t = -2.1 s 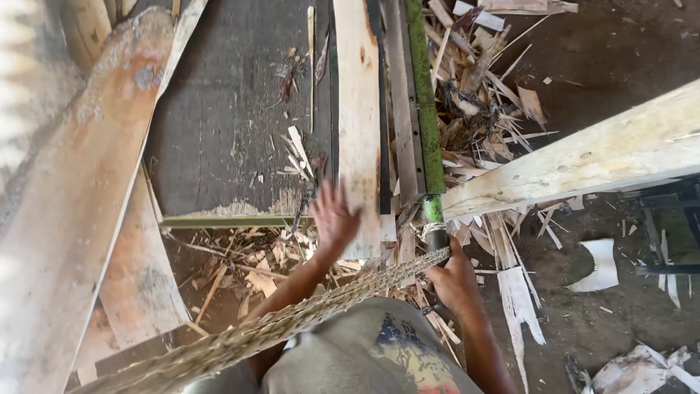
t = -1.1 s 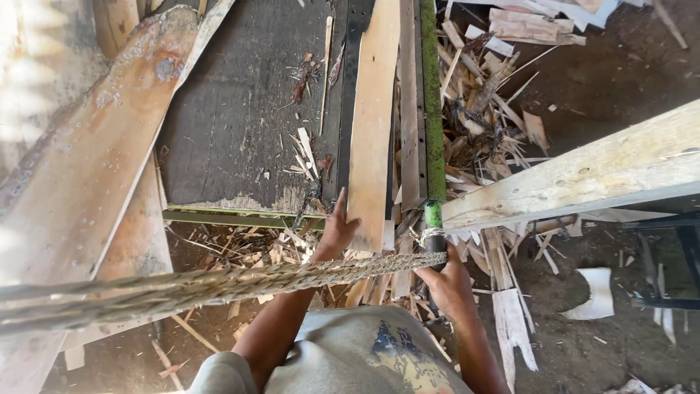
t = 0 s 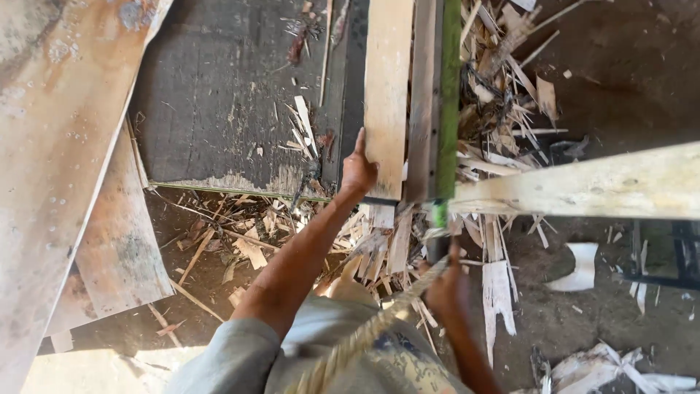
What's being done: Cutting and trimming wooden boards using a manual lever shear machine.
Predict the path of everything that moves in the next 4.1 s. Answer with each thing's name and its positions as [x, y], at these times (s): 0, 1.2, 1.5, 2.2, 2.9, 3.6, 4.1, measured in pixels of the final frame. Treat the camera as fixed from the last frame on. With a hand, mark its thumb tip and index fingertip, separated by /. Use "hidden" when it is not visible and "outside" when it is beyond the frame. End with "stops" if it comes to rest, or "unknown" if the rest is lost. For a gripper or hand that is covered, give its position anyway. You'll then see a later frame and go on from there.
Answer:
narrow wood veneer strip: [388, 71] [340, 87] [334, 80] [262, 96] [374, 72] [389, 73] [389, 71]
green shear lever with blade: [444, 98] [430, 92] [430, 82] [424, 70] [451, 93] [452, 100] [444, 105]
left hand: [372, 164]/[356, 128] [304, 189]/[313, 189] [305, 202]/[309, 191] [239, 220]/[280, 202] [360, 195]/[356, 180] [374, 181]/[359, 145] [376, 164]/[361, 129]
right hand: [425, 263]/[453, 234] [419, 254]/[431, 231] [426, 265]/[438, 238] [407, 258]/[425, 242] [427, 269]/[443, 244] [431, 269]/[463, 233] [429, 269]/[457, 231]

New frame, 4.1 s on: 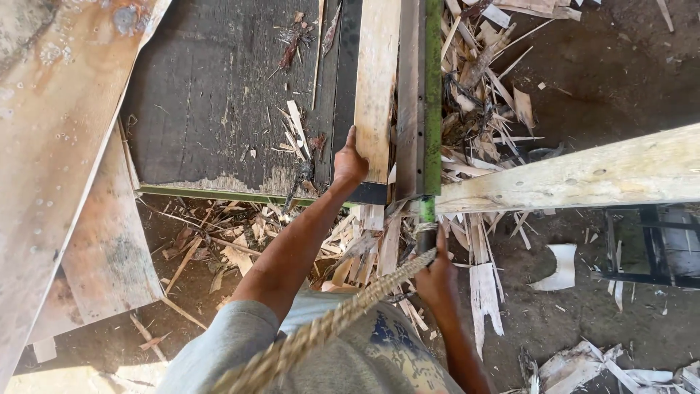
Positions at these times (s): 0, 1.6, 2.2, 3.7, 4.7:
narrow wood veneer strip: [376, 66] outside hidden hidden hidden
wide tapered veneer sheet with a knot: [49, 148] [49, 148] [49, 148] [248, 120] [237, 173]
green shear lever with blade: [429, 93] hidden hidden [436, 77] [436, 77]
left hand: [365, 158]/[349, 123] [124, 292]/[116, 270] outside [171, 220]/[166, 184] [152, 289]/[149, 250]
right hand: [417, 259]/[444, 221] [328, 267]/[329, 254] [131, 306]/[138, 294] [261, 181]/[271, 176] [254, 261]/[256, 252]

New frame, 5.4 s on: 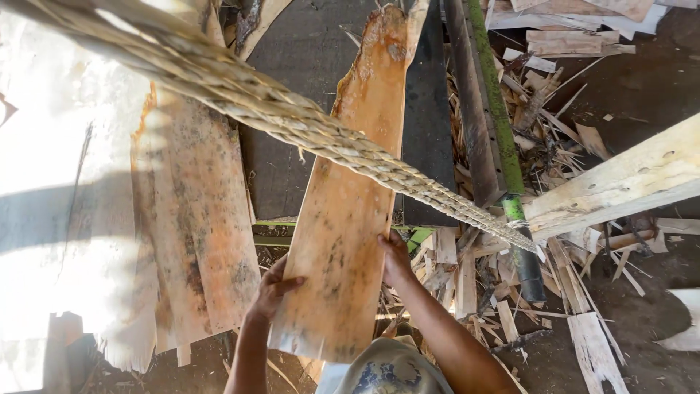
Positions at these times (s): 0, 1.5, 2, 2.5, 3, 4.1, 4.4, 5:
wide tapered veneer sheet with a knot: [350, 197] [248, 222] [233, 202] [245, 117] [257, 137] [364, 158] [362, 159] [388, 164]
green shear lever with blade: [489, 104] [490, 114] [493, 101] [479, 112] [471, 127] [485, 101] [480, 101] [487, 101]
left hand: [304, 281]/[302, 253] [319, 237]/[333, 243] [279, 211]/[271, 210] [243, 135]/[232, 131] [258, 152]/[256, 147] [324, 236]/[312, 238] [334, 254]/[330, 244] [369, 249]/[369, 239]
right hand: [379, 237]/[375, 230] [507, 273]/[518, 250] [517, 269]/[531, 253] [494, 267]/[504, 249] [484, 275]/[501, 260] [491, 251]/[503, 250] stops

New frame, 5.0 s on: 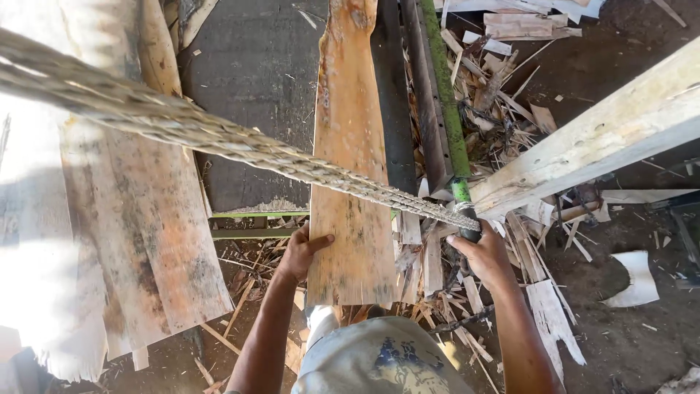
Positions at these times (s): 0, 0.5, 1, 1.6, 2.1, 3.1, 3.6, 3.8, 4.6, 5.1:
wide tapered veneer sheet with a knot: [350, 153] [372, 149] [375, 141] [382, 128] [378, 127] [383, 108] [386, 106] [376, 105] [366, 126] [353, 132]
green shear lever with blade: [442, 88] [445, 86] [436, 92] [436, 89] [431, 95] [428, 98] [427, 109] [420, 102] [429, 96] [435, 93]
left hand: [332, 239]/[333, 229] [351, 240]/[350, 231] [364, 229]/[361, 221] [361, 207]/[361, 204] [363, 204]/[359, 195] [363, 173]/[364, 166] [365, 175]/[362, 169] [362, 175]/[358, 166] [352, 207]/[347, 198] [346, 234]/[328, 220]
right hand: [449, 239]/[461, 232] [453, 238]/[461, 224] [453, 236]/[460, 228] [454, 240]/[466, 223] [452, 246]/[463, 232] [443, 244]/[457, 232] [425, 249]/[434, 241] [429, 247]/[439, 238] [445, 252]/[456, 241] [447, 245]/[459, 234]

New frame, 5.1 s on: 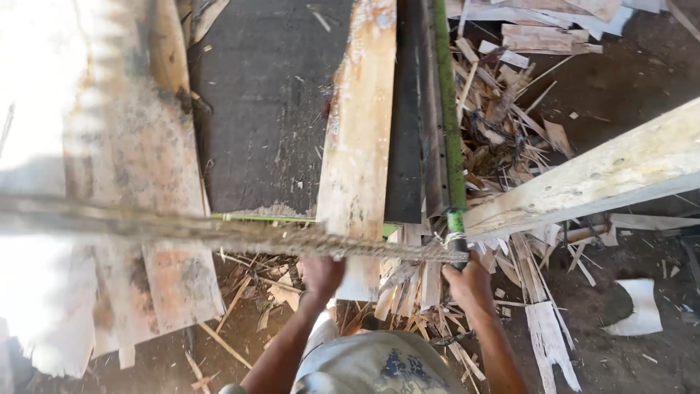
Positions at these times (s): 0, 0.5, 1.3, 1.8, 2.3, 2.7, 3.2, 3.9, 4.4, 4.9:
wide tapered veneer sheet with a knot: [359, 142] [344, 139] [376, 131] [387, 126] [391, 119] [393, 123] [390, 122] [389, 125] [389, 122] [389, 107]
green shear lever with blade: [446, 109] [451, 103] [453, 100] [439, 113] [436, 113] [435, 114] [431, 112] [436, 118] stops
left hand: [345, 248]/[328, 233] [346, 241]/[343, 231] [356, 244]/[347, 235] [370, 214]/[353, 183] [380, 203]/[359, 177] [382, 204]/[361, 179] [382, 203]/[360, 179] [380, 203]/[361, 177] [382, 200]/[362, 174] [382, 177]/[363, 152]
right hand: [447, 268]/[461, 257] [449, 269]/[464, 262] [448, 267]/[464, 251] [448, 272]/[462, 246] [446, 270]/[466, 241] [446, 268]/[463, 240] [446, 266]/[465, 238] [448, 265]/[467, 235] stops

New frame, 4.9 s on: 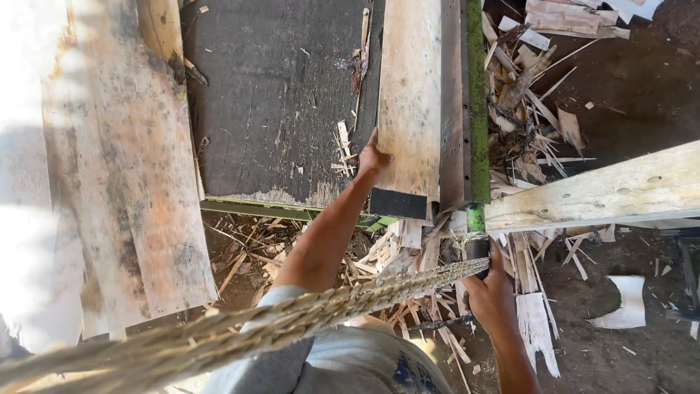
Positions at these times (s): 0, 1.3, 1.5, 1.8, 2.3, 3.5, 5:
wide tapered veneer sheet with a knot: [410, 77] [414, 71] [416, 67] [417, 72] [408, 69] [313, 133] [221, 167]
green shear lever with blade: [472, 98] [477, 95] [472, 96] [487, 102] [444, 103] [482, 18] [482, 18]
left hand: [392, 157]/[374, 127] [392, 149]/[376, 123] [393, 149]/[377, 123] [391, 150]/[374, 123] [387, 163]/[369, 138] [322, 254]/[318, 232] [210, 238]/[209, 218]
right hand: [464, 270]/[487, 238] [463, 264]/[483, 237] [460, 266]/[483, 239] [481, 269]/[509, 237] [434, 281]/[450, 263] [397, 297]/[384, 278] [291, 312]/[294, 290]

